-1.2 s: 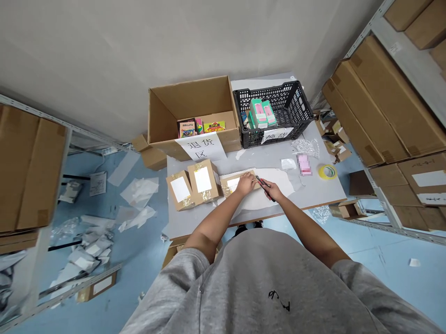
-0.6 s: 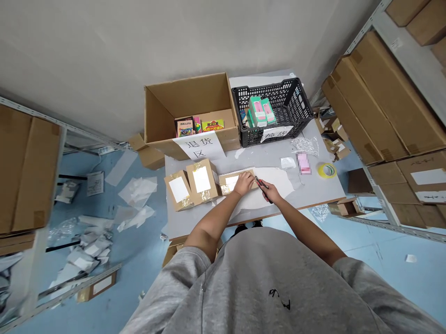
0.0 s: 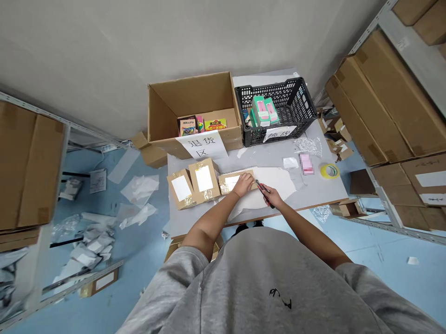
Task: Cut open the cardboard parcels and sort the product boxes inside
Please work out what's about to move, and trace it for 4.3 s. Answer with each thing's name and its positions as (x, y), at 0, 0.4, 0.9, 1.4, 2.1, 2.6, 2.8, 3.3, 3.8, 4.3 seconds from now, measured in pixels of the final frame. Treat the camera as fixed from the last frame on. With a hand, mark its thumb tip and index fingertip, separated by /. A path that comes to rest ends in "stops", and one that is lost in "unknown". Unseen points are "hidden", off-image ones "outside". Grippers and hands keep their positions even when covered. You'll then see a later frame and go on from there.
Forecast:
small taped cardboard parcel: (238, 182) (238, 182) (238, 182) (244, 186) (248, 190) (241, 179) (242, 177) (241, 178) (243, 178) (243, 176)
red and black utility knife: (264, 193) (264, 193) (271, 183) (270, 182) (270, 182) (270, 182) (266, 179) (269, 170) (236, 178) (232, 178)
left hand: (254, 181)/(254, 183) (255, 183)/(254, 185) (249, 190)/(247, 174) (245, 193)/(244, 173) (244, 181)/(244, 181) (245, 190)/(239, 171) (240, 183)/(239, 167) (245, 179)/(223, 171) (238, 187)/(228, 179) (235, 191)/(231, 179)
right hand: (260, 188)/(260, 183) (260, 187)/(260, 183) (269, 184)/(270, 176) (262, 181)/(261, 172) (257, 190)/(262, 179) (254, 170)/(257, 171) (269, 180)/(268, 175) (271, 173)/(268, 169) (239, 179)/(232, 174) (237, 178)/(232, 175)

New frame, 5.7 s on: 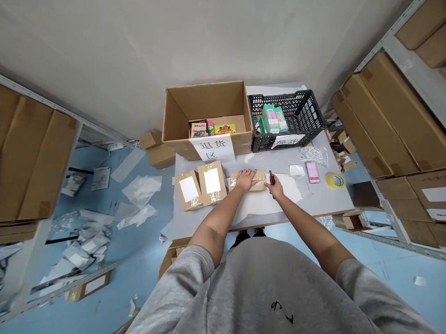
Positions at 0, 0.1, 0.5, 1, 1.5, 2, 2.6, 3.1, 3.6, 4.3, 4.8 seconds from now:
red and black utility knife: (271, 181) (273, 181) (271, 183) (266, 188) (265, 187) (267, 189) (269, 172) (278, 185) (275, 191) (282, 187) (274, 181)
left hand: (259, 179)/(256, 170) (258, 179)/(254, 171) (260, 179)/(261, 170) (259, 178)/(260, 171) (259, 176)/(259, 171) (261, 178)/(259, 173) (265, 190)/(262, 178) (268, 190)/(262, 181) (266, 191)/(263, 182) (262, 190)/(258, 171) (260, 182)/(248, 169)

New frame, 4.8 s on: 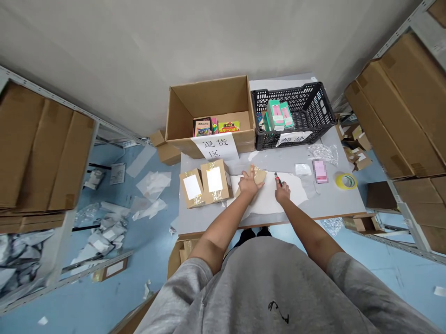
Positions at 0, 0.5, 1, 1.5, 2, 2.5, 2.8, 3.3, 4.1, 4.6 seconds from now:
red and black utility knife: (278, 181) (280, 186) (277, 177) (283, 180) (267, 184) (267, 184) (268, 183) (268, 183) (265, 184) (271, 171)
left hand: (263, 182)/(251, 168) (251, 176)/(242, 173) (259, 181)/(253, 172) (258, 180)/(255, 171) (260, 177)/(256, 168) (261, 176)/(257, 169) (261, 177)/(258, 170) (260, 176)/(257, 170) (260, 176)/(258, 170) (265, 190)/(262, 171)
right hand: (274, 189)/(277, 179) (258, 200)/(270, 187) (271, 177)/(273, 169) (279, 184)/(281, 183) (266, 179)/(266, 185) (266, 180)/(264, 184) (267, 179)/(264, 183) (266, 180)/(263, 182) (264, 179)/(261, 183) (262, 176)/(270, 176)

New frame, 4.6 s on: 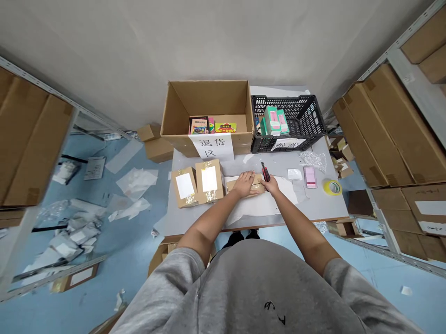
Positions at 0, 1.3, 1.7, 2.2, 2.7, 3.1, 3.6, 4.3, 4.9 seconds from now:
red and black utility knife: (266, 173) (271, 195) (273, 185) (275, 188) (277, 191) stops
left hand: (259, 191)/(257, 173) (264, 190)/(259, 182) (248, 187)/(248, 174) (239, 186)/(240, 185) (239, 195)/(236, 174) (242, 198)/(238, 173) (245, 193)/(241, 175) (248, 205)/(239, 181) (251, 207)/(240, 184)
right hand: (257, 177)/(265, 178) (272, 194)/(271, 188) (271, 193)/(271, 183) (258, 178)/(254, 179) (256, 192)/(247, 172) (252, 197)/(254, 174) (256, 194)/(253, 174) (257, 192)/(254, 175) (259, 191)/(257, 174)

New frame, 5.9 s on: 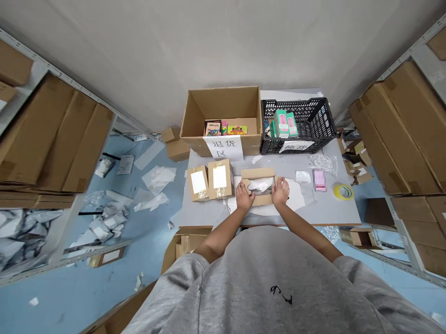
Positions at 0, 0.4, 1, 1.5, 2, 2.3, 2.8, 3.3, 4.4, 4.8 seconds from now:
small taped cardboard parcel: (259, 186) (259, 186) (262, 184) (263, 180) (263, 179) (263, 177) stops
white packing wrap: (261, 185) (261, 185) (261, 185) (261, 185) (261, 185) (261, 185) (261, 185) (260, 177) (261, 177) (265, 177)
left hand: (252, 191)/(241, 179) (239, 187)/(234, 177) (245, 186)/(242, 180) (258, 188)/(250, 171) (255, 193)/(253, 171) (256, 194)/(251, 170) (254, 191)/(252, 170) (258, 184)/(261, 183) (262, 181)/(265, 176) (263, 188)/(264, 181)
right hand: (274, 184)/(278, 177) (276, 185)/(275, 179) (278, 185)/(277, 179) (265, 198)/(273, 173) (269, 192)/(268, 172) (268, 196)/(271, 173) (271, 195)/(271, 171) (271, 183)/(265, 175) (276, 184)/(270, 172) (274, 185)/(270, 173)

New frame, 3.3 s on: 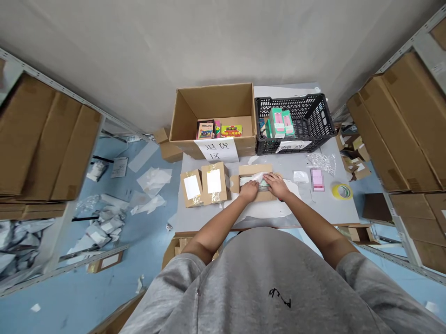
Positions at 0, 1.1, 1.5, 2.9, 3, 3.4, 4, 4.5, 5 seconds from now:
small taped cardboard parcel: (257, 183) (258, 182) (259, 184) (257, 201) stops
green and pink product box: hidden (255, 187) (256, 185) (260, 181) stops
white packing wrap: (257, 179) (259, 179) (264, 178) (264, 171) stops
left hand: (255, 188)/(258, 186) (259, 183)/(262, 178) (260, 191)/(261, 183) (256, 190)/(255, 178) (259, 189)/(257, 178) (259, 186)/(252, 177) (254, 186)/(246, 177) (263, 186)/(254, 179) (259, 177)/(256, 169)
right hand: (268, 186)/(261, 178) (273, 186)/(266, 174) (271, 187)/(266, 175) (262, 189)/(260, 181) (260, 187)/(260, 181) (263, 184)/(259, 178) (272, 169)/(273, 160) (258, 170)/(261, 154) (261, 168)/(265, 156)

